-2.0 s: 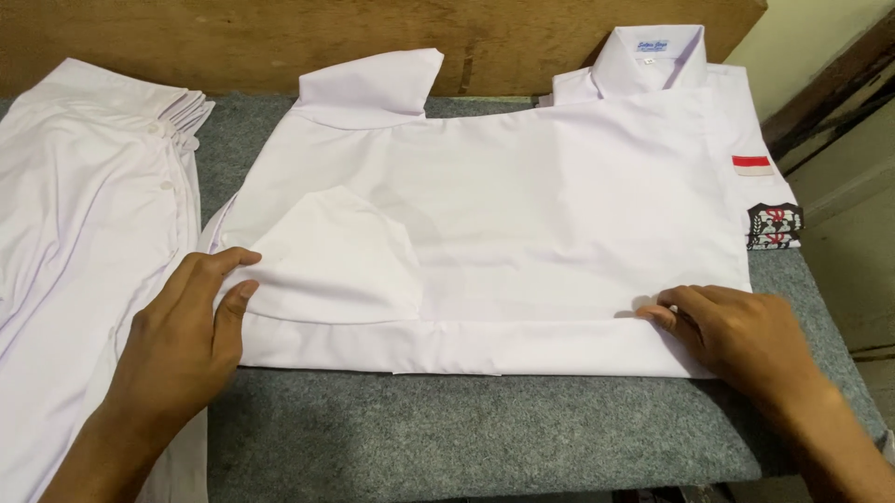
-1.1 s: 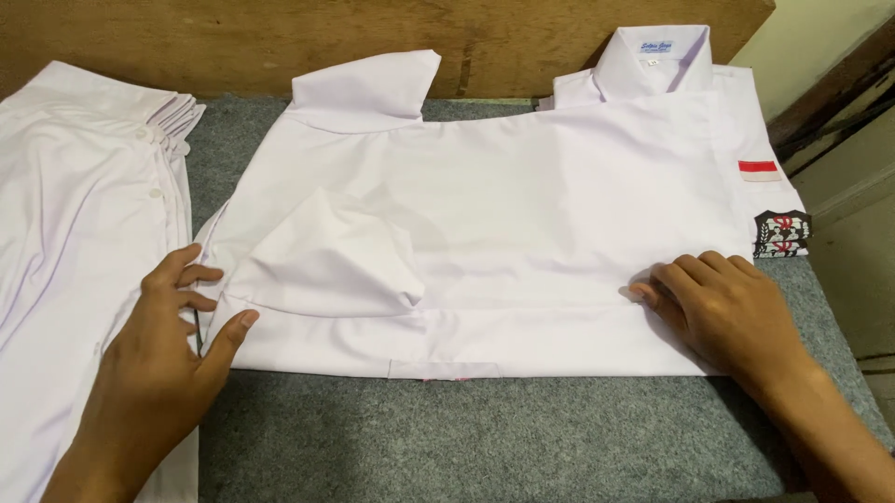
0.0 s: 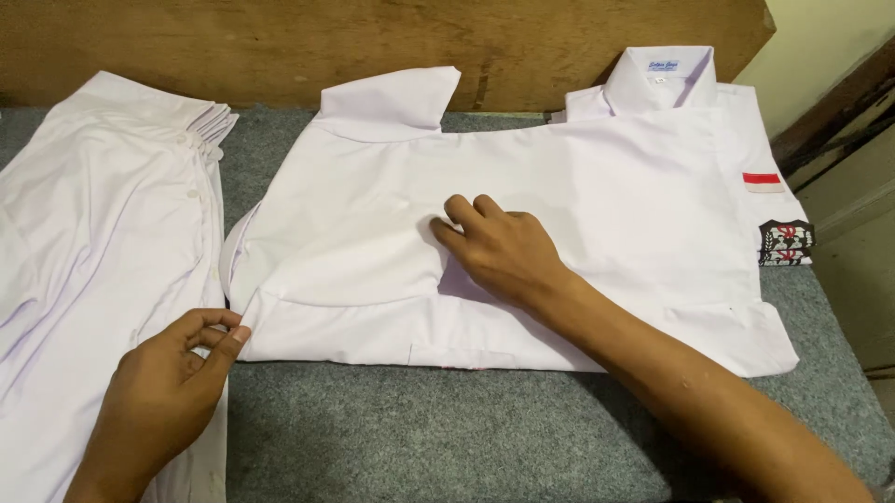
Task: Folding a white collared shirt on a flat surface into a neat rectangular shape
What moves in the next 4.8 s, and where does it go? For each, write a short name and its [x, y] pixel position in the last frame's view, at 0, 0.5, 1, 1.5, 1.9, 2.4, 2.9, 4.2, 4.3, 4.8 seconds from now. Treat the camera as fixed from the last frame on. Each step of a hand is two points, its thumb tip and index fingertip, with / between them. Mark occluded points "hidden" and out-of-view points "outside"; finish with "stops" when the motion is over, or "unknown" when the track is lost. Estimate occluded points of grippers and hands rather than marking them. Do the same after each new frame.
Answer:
left hand: [242, 332]/[243, 332] [247, 335]/[237, 325] [430, 435]/[429, 352] [369, 408]/[356, 325] [367, 416]/[356, 329] [355, 424]/[333, 336] [391, 385]/[367, 313] [301, 216]/[311, 170] [356, 236]/[361, 188] [360, 246]/[360, 194]
right hand: [470, 222]/[449, 225] [467, 340]/[461, 297] [460, 415]/[461, 336] [664, 373]/[676, 306] [737, 358]/[770, 283] [734, 364]/[747, 315] [537, 399]/[531, 335] [421, 325]/[415, 286] [420, 330]/[417, 266] [419, 331]/[402, 270]

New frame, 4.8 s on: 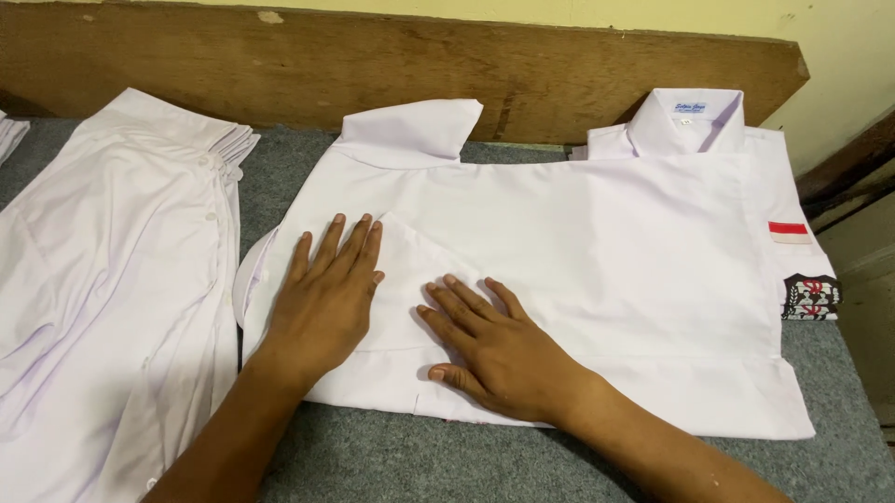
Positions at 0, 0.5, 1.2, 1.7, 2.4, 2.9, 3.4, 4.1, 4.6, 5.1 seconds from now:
white short-sleeved collared shirt: [520, 284] [520, 284] [517, 286] [520, 285] [519, 284] [517, 283] [509, 283] [505, 283] [511, 290] [502, 284]
left hand: [375, 279]/[377, 227] [293, 235]/[317, 195] [300, 269]/[313, 271] [393, 291]/[392, 232] [432, 320]/[424, 261] [443, 383]/[429, 268] [438, 383]/[425, 271] [430, 383]/[422, 270] [507, 417]/[522, 344] [504, 416]/[515, 338]
right hand: [430, 374]/[416, 308] [438, 368]/[428, 306] [438, 369]/[426, 306] [440, 366]/[428, 308] [447, 350]/[480, 342] [455, 348]/[487, 355] [561, 343]/[578, 347] [732, 352]/[749, 356] [585, 436]/[596, 375] [732, 404]/[754, 340]

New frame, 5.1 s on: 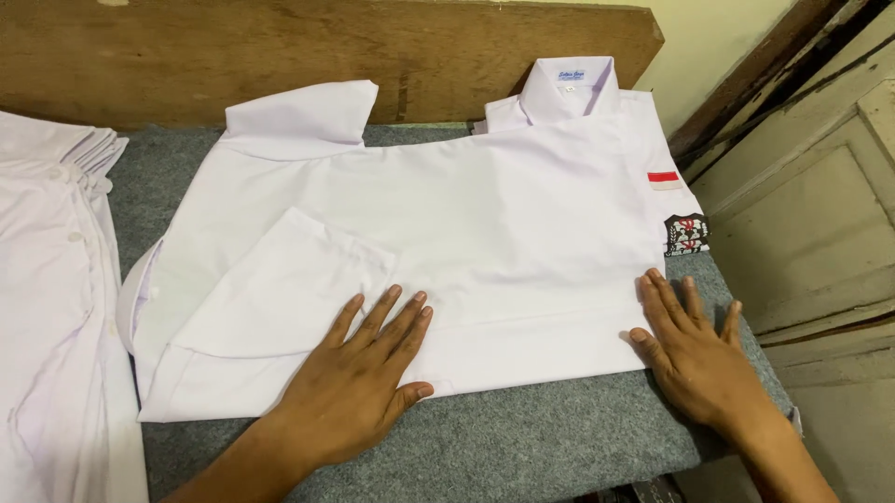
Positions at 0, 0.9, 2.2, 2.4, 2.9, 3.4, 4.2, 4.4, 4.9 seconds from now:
white short-sleeved collared shirt: [415, 263] [427, 264] [435, 261] stops
left hand: [431, 389]/[431, 312] [450, 449]/[449, 356] [304, 443]/[266, 365] [264, 445]/[216, 369] outside/[437, 486] outside [273, 254]/[245, 248] [256, 244]/[238, 250] [273, 244]/[247, 243]
right hand: [631, 335]/[642, 277] [622, 346]/[635, 289] [618, 344]/[635, 288] [619, 343]/[635, 289] [613, 340]/[635, 286] [618, 340]/[634, 284] [383, 307]/[368, 280] [349, 375]/[332, 320] [354, 375]/[329, 312]

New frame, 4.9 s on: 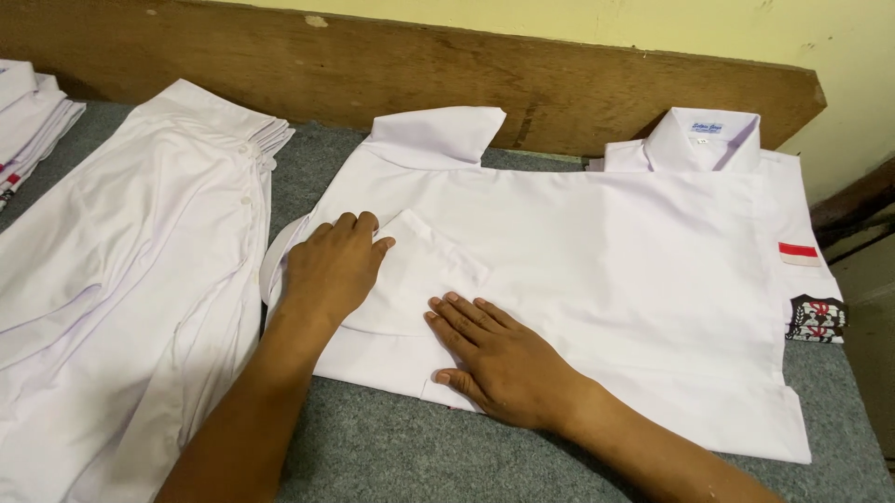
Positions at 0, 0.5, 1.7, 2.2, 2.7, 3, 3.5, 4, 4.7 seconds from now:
left hand: [388, 242]/[367, 236] [384, 245]/[370, 226] [456, 282]/[449, 227] [455, 288]/[447, 236] [456, 288]/[443, 234] [371, 251]/[349, 230] [303, 326]/[286, 337] [276, 350]/[262, 370] [277, 360]/[262, 358]
right hand: [437, 377]/[426, 314] [434, 378]/[417, 323] [435, 421]/[412, 358] [565, 443]/[542, 353] [734, 433]/[710, 350] [735, 407]/[722, 379] [754, 406]/[740, 386] [743, 390]/[740, 377] [753, 389]/[760, 367]

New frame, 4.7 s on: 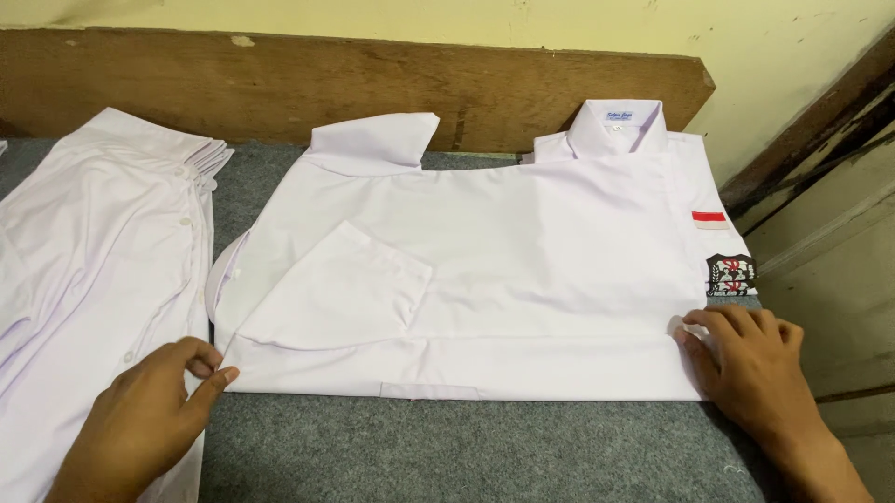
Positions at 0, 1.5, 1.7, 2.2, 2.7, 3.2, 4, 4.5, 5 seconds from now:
left hand: [230, 374]/[216, 375] [301, 433]/[258, 358] [330, 430]/[289, 356] [429, 379]/[425, 313] [429, 378]/[422, 312] [423, 380]/[419, 324] [409, 375]/[405, 304] [321, 363]/[306, 285] [425, 315]/[413, 259]
right hand: [683, 343]/[688, 323] [660, 405]/[672, 345] [651, 405]/[669, 344] [507, 423]/[506, 350] [653, 387]/[667, 333] [402, 352]/[409, 289] [640, 338]/[627, 285] [633, 343]/[621, 292] [630, 341]/[616, 299]

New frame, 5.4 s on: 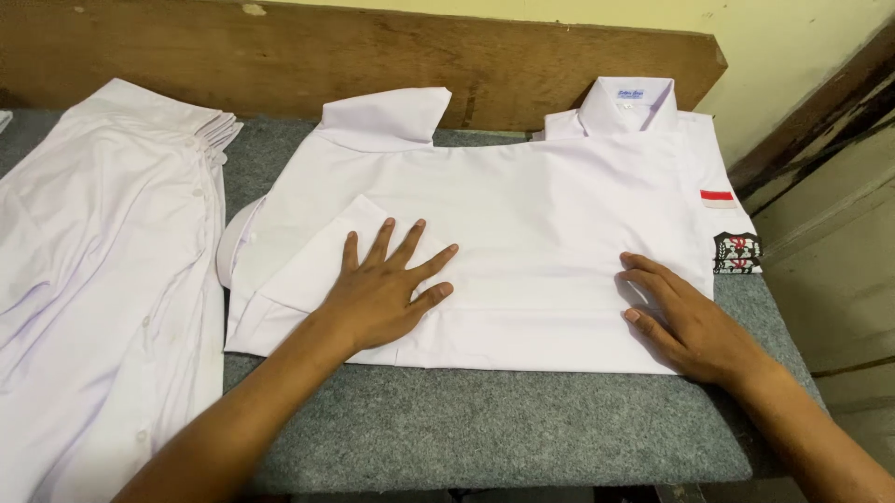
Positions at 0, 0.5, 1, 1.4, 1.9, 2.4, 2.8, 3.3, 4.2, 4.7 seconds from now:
white short-sleeved collared shirt: [475, 253] [484, 257] [478, 258] [477, 257] [479, 250] [478, 280] [477, 281] [481, 283] stops
left hand: [448, 287]/[456, 247] [341, 122]/[311, 99] [319, 132]/[290, 127] [312, 131]/[322, 131] [310, 114]/[281, 144] [295, 207]/[306, 190] [319, 187]/[324, 162] [343, 190]/[329, 145] [292, 194]/[302, 185] [282, 173]/[281, 179]
right hand: [631, 317]/[619, 276] [669, 157]/[673, 143] [664, 151]/[685, 124] [677, 142]/[683, 141] [701, 147]/[692, 168] [684, 214]/[691, 198] [678, 201]/[686, 200] [678, 204]/[685, 201] [675, 210]/[689, 199] [682, 191]/[692, 205]

